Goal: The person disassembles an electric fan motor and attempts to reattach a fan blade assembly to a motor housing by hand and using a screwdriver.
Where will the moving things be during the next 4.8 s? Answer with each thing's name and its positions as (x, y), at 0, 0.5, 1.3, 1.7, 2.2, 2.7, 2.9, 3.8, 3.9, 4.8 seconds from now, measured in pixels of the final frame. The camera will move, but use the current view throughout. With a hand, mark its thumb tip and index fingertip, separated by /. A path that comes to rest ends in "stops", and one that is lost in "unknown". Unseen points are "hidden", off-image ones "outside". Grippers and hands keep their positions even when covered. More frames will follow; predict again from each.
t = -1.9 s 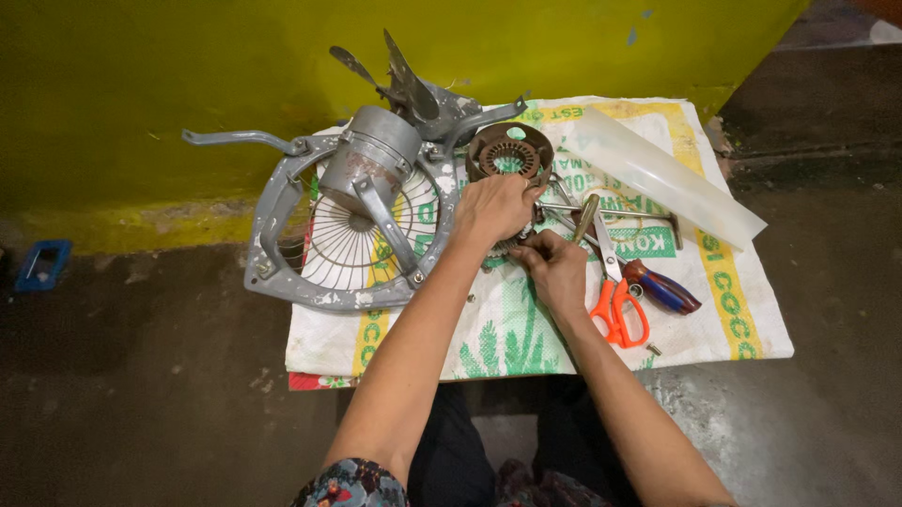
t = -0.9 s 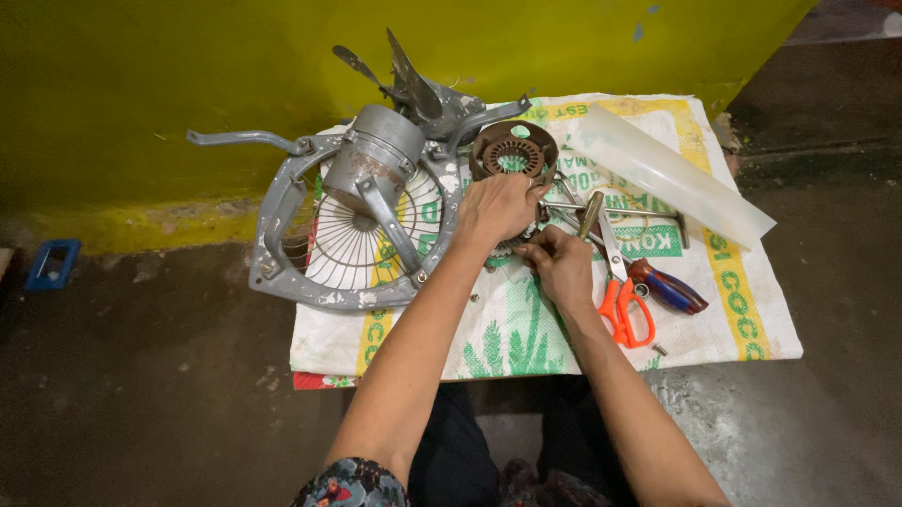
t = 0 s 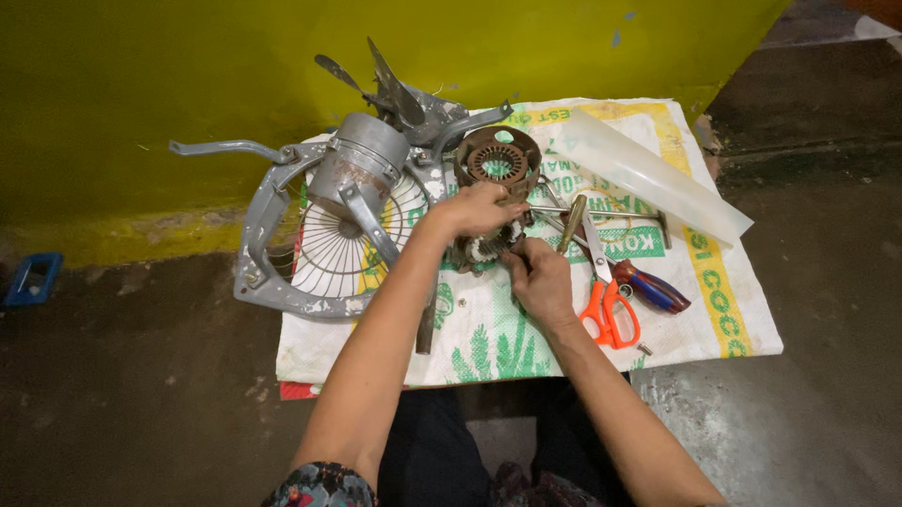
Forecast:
left hand: (523, 210)/(503, 209) (519, 219)/(518, 222) (519, 217)/(490, 228) (518, 218)/(493, 228) (516, 214)/(514, 216) (515, 216)/(516, 218) (515, 216)/(510, 221) (514, 214)/(506, 219) stops

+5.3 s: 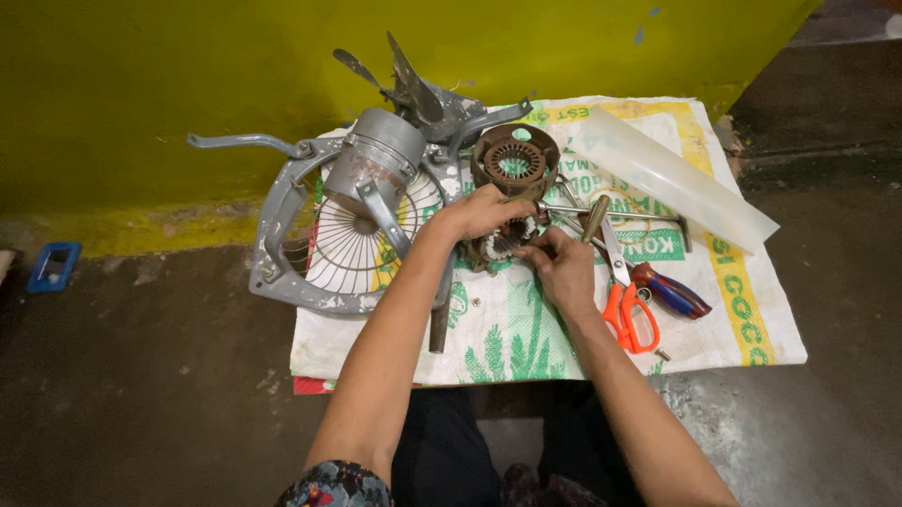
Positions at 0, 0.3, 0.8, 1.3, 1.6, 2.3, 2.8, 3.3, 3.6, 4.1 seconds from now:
right hand: (524, 251)/(535, 250) (525, 247)/(534, 247) (529, 245)/(540, 248) (526, 251)/(534, 251) (530, 254)/(539, 257) (542, 247)/(542, 242) (548, 248)/(542, 245) (507, 308)/(513, 286) (534, 274)/(529, 272) (530, 255)/(529, 250)

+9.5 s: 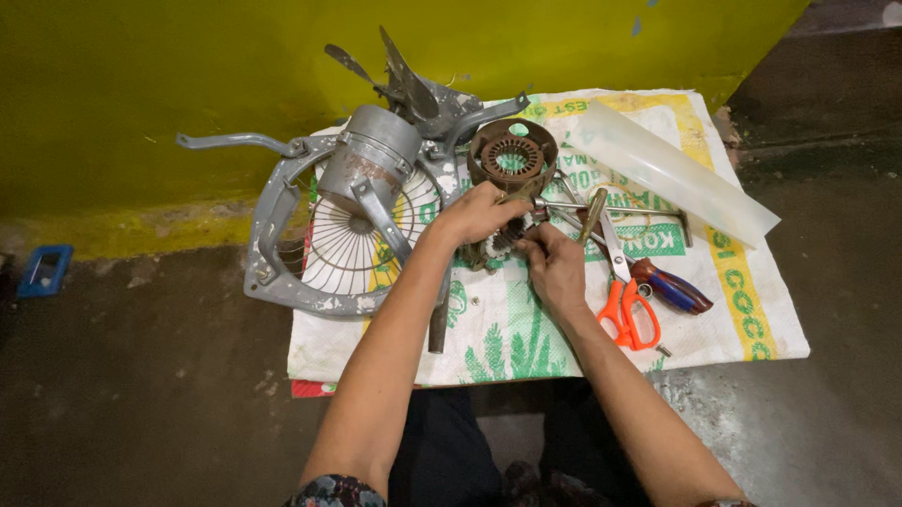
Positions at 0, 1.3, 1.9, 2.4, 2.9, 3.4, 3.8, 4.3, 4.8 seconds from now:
olive-handled screwdriver: (593, 215) (593, 215) (596, 221) (535, 271) (540, 259) (556, 267) (539, 280) (553, 270) (553, 273)
right hand: (528, 244)/(528, 244) (543, 234)/(566, 235) (568, 239)/(584, 226) (514, 253)/(524, 249) (514, 242)/(520, 244) (528, 248)/(538, 253) (513, 283)/(521, 252) (547, 266)/(550, 265) (543, 274)/(548, 263)

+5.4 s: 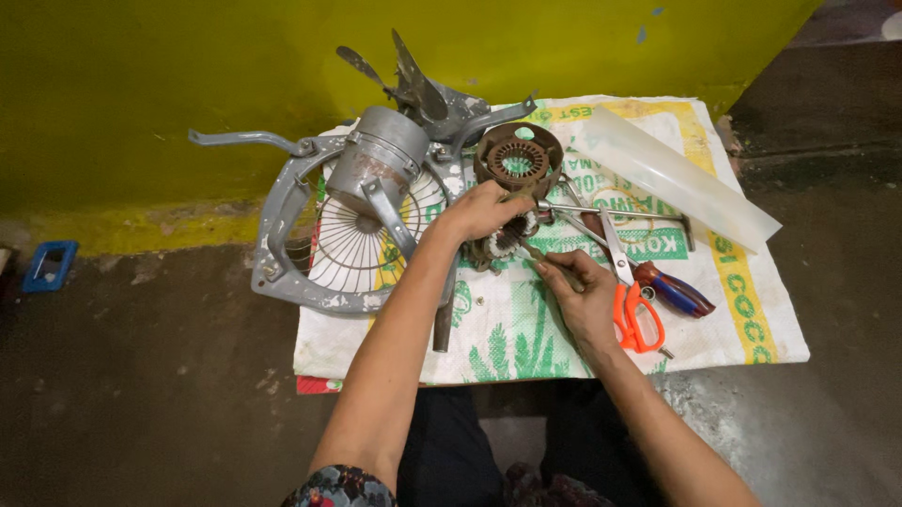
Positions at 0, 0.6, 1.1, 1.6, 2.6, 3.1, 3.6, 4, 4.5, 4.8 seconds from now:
olive-handled screwdriver: (555, 268) (562, 270) hidden hidden hidden (543, 275) (534, 262) (534, 258) (524, 248) (523, 254)
right hand: (541, 266)/(544, 258) (555, 265)/(553, 265) (532, 283)/(559, 250) (521, 255)/(533, 249) (536, 256)/(563, 237) (537, 285)/(542, 265) (535, 271)/(535, 263) (533, 263)/(535, 259) stops

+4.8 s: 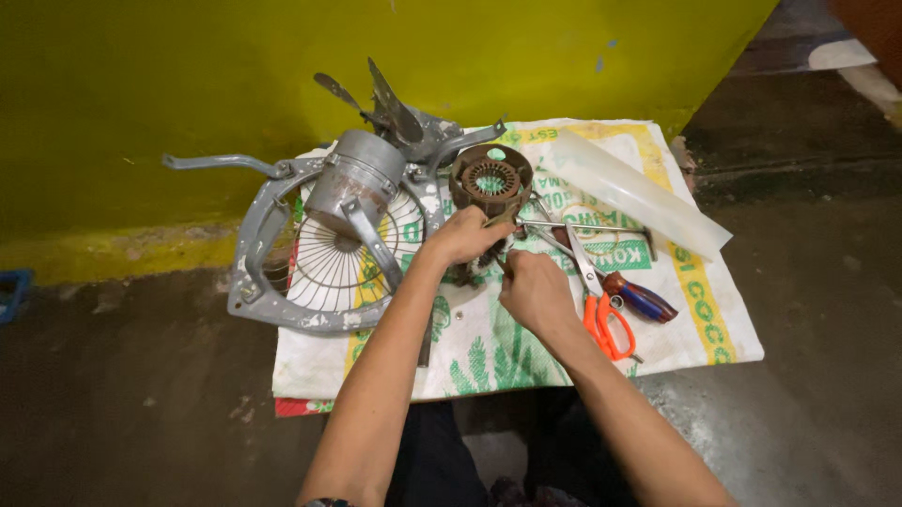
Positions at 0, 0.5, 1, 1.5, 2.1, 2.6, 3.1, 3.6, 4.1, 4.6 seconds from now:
olive-handled screwdriver: (505, 268) (507, 268) (508, 272) (508, 266) (509, 264) (516, 263) (513, 267) (506, 261) (527, 258) (515, 265)
left hand: (514, 229)/(490, 235) (512, 225)/(484, 233) (514, 230)/(488, 238) (514, 228)/(491, 241) (513, 230)/(489, 245) (516, 227)/(492, 246) (514, 225)/(490, 256) (514, 223)/(489, 249) stops
right hand: (510, 279)/(511, 274) (513, 278)/(512, 274) (511, 280)/(512, 274) (513, 273)/(511, 269) (511, 269)/(511, 266) (517, 268)/(516, 260) (510, 272)/(508, 262) (512, 273)/(512, 267) (522, 257)/(522, 258) (515, 272)/(508, 260)

